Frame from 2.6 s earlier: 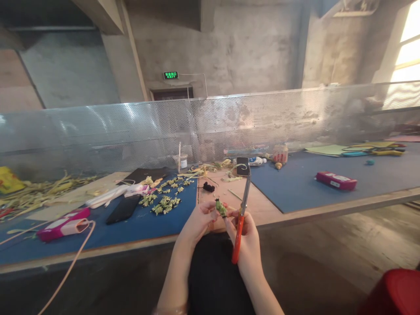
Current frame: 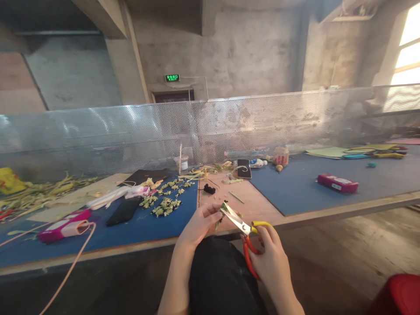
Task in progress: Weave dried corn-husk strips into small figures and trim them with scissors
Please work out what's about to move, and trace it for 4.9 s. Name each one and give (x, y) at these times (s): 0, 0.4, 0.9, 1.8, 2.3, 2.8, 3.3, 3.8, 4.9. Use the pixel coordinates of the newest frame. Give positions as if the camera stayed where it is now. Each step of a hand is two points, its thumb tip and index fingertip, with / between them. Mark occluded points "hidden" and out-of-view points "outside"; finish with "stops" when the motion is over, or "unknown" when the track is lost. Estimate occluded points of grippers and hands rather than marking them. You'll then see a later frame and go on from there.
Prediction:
small green woven husk figure: (222, 212) (222, 215) (223, 217) (224, 218) stops
left hand: (223, 215)/(224, 208) (222, 213)/(224, 210) (224, 216)/(225, 212) (225, 217)/(225, 216) stops

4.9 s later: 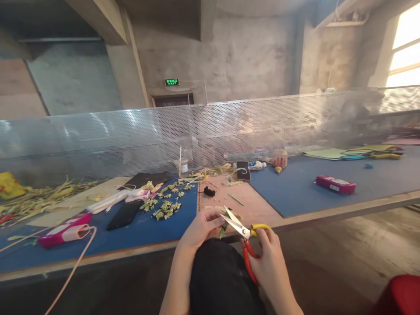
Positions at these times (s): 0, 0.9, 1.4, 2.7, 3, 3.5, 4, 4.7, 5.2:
small green woven husk figure: (224, 224) (224, 226) (224, 226) (220, 212) (221, 211) (221, 212) (223, 216) stops
left hand: (226, 221)/(226, 219) (226, 221)/(229, 219) (227, 221)/(229, 221) (221, 212)/(222, 205) (221, 212)/(222, 205) (220, 213)/(221, 206) (225, 216)/(224, 211) stops

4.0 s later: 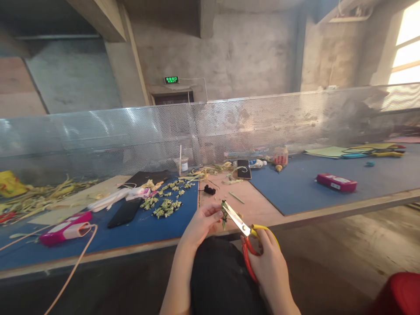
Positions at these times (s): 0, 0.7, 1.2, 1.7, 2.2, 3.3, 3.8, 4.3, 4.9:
red and yellow handled scissors: (247, 231) (246, 230) (246, 229) (247, 231) (250, 230) (246, 230) (246, 229) (252, 231) (263, 231)
left hand: (225, 214)/(225, 209) (225, 214)/(226, 210) (223, 213)/(226, 211) (223, 211)/(227, 212) (223, 211)/(226, 210) (223, 212)/(226, 208) (224, 212)/(226, 210) (223, 211)/(225, 209) (207, 199)/(205, 190)
right hand: (249, 242)/(250, 233) (247, 240)/(251, 229) (247, 240)/(250, 229) (250, 240)/(251, 230) (249, 237)/(252, 230) (245, 239)/(247, 231) (247, 239)/(249, 230) (248, 236)/(250, 233) (255, 236)/(259, 238)

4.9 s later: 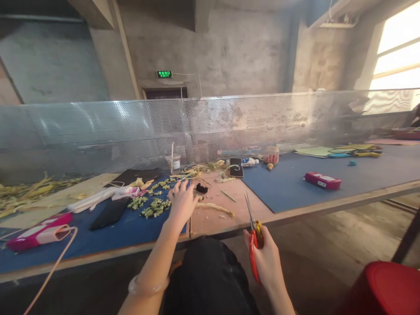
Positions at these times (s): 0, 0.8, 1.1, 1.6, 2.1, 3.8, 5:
red and yellow handled scissors: (253, 229) (259, 203) (249, 189) (243, 174) (244, 176) (248, 169) (215, 176)
pale twisted husk strip: (216, 207) (202, 189) (213, 195) stops
long pale green husk strip: hidden hidden hidden hidden hidden (219, 161) (199, 161)
left hand: (199, 197)/(196, 189) (201, 196)/(202, 199) (208, 178)/(206, 183) (191, 174)/(191, 173) (184, 174)/(185, 174) (218, 169)/(218, 169) (200, 162)/(200, 163)
right hand: (245, 234)/(250, 236) (257, 205)/(265, 210) (246, 189)/(253, 193) (242, 176)/(244, 175) (243, 176)/(245, 174) (247, 172)/(249, 172) (208, 173)/(213, 179)

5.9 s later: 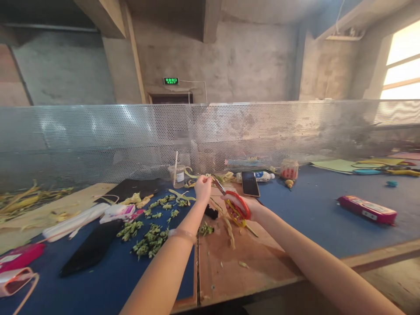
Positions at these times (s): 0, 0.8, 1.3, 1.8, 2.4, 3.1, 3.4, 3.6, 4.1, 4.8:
red and yellow handled scissors: (232, 201) (233, 201) (234, 199) (233, 199) (233, 191) (239, 188) (244, 186) (250, 184) (267, 177) (254, 204)
long pale green husk strip: (197, 176) (198, 176) (206, 175) (210, 175) (215, 176) (226, 182) (224, 181) (213, 177) (181, 172) (195, 170)
left hand: (211, 178)/(211, 182) (213, 178)/(213, 183) (216, 180)/(217, 184) (219, 181)/(218, 185) (218, 182)/(218, 184) (222, 186)/(224, 187) (206, 176)/(207, 178) (190, 174)/(192, 174) (176, 175)/(178, 175) (185, 166)/(186, 173)
right hand: (221, 197)/(228, 206) (223, 197)/(230, 207) (222, 197)/(230, 206) (222, 196)/(228, 204) (225, 190)/(228, 197) (232, 191)/(233, 191) (238, 188)/(238, 188) (244, 187)/(243, 187) (258, 176)/(257, 179) (253, 210)/(257, 205)

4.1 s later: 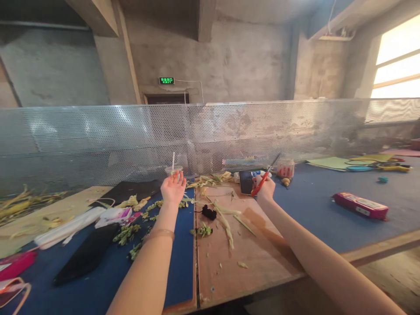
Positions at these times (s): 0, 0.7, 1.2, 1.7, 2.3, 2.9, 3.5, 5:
red and yellow handled scissors: (264, 177) (253, 204) (258, 211) stops
long pale green husk strip: (178, 173) (192, 172) (194, 173) (193, 174) (189, 179) (144, 181) (202, 174) (211, 187)
left hand: (173, 177)/(175, 177) (182, 168)/(184, 175) (183, 171)/(184, 176) (176, 172)/(177, 174) (170, 176)/(171, 177) (153, 175)/(154, 175) (204, 177)/(206, 177) (211, 200)/(215, 201)
right hand: (255, 176)/(254, 179) (251, 210)/(255, 205) (194, 209)/(198, 209) (215, 188)/(217, 191) (223, 190)/(224, 189) (251, 169)/(254, 171) (233, 189)/(229, 189) (215, 199)/(209, 187)

